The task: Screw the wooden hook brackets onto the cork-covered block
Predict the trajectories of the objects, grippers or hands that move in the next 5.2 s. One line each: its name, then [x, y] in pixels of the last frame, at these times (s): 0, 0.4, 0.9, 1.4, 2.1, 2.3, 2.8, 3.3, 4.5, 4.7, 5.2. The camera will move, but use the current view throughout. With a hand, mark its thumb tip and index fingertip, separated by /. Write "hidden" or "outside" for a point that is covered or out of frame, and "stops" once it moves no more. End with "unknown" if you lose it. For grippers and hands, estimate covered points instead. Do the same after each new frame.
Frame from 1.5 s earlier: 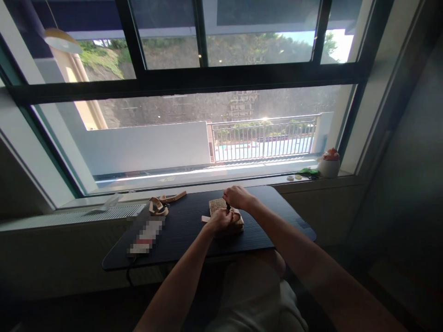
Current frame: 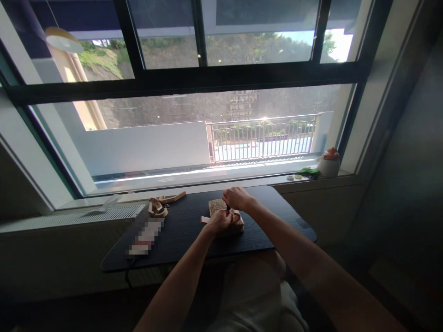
black-handled screwdriver: [228, 207] [228, 207] [228, 207] [228, 207] [228, 202] [230, 192] [229, 187] stops
left hand: [232, 213]/[230, 221] [232, 214]/[231, 221] [231, 214]/[231, 220] [232, 214]/[232, 221] [229, 219]/[227, 216] [229, 210]/[227, 206] [232, 197]/[232, 198] stops
right hand: [223, 197]/[226, 198] [223, 199]/[225, 199] [222, 198]/[226, 198] [223, 198]/[225, 199] [225, 192]/[228, 193] [227, 183]/[229, 186] stops

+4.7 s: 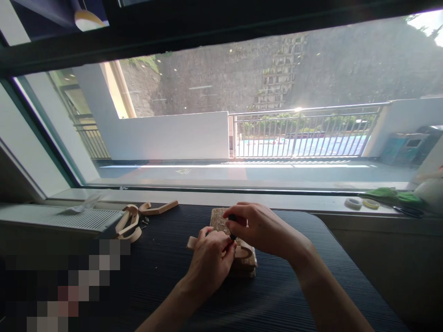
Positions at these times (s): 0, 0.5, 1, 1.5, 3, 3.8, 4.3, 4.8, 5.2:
right hand: [229, 223]/[225, 219] [228, 219]/[233, 220] [228, 222]/[228, 226] [232, 219]/[226, 218] [237, 219]/[226, 218] [238, 221]/[229, 219] [235, 224]/[234, 221] [237, 221]/[231, 223] [240, 223]/[229, 220]

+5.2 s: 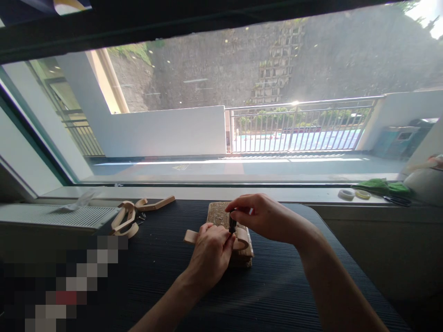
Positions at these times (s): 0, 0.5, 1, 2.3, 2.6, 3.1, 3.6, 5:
left hand: [233, 236]/[232, 246] [233, 234]/[232, 246] [232, 232]/[232, 241] [233, 232]/[231, 237] [232, 232]/[229, 238] [232, 231]/[232, 238] stops
right hand: [236, 215]/[225, 213] [232, 210]/[230, 211] [228, 212]/[225, 216] [230, 214]/[222, 213] stops

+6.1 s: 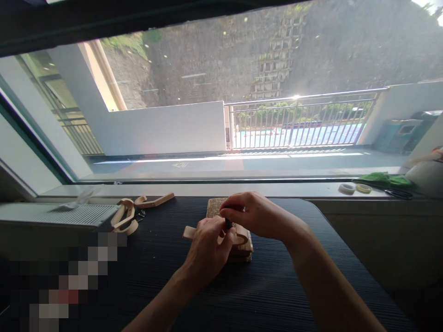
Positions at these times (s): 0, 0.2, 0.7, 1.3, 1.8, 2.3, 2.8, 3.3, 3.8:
right hand: [226, 213]/[221, 218] [225, 213]/[224, 217] [225, 213]/[220, 216] [229, 211]/[221, 212] [229, 213]/[223, 209] [229, 211]/[227, 214] [229, 211]/[221, 212] [229, 214]/[223, 208] [223, 211]/[223, 215]

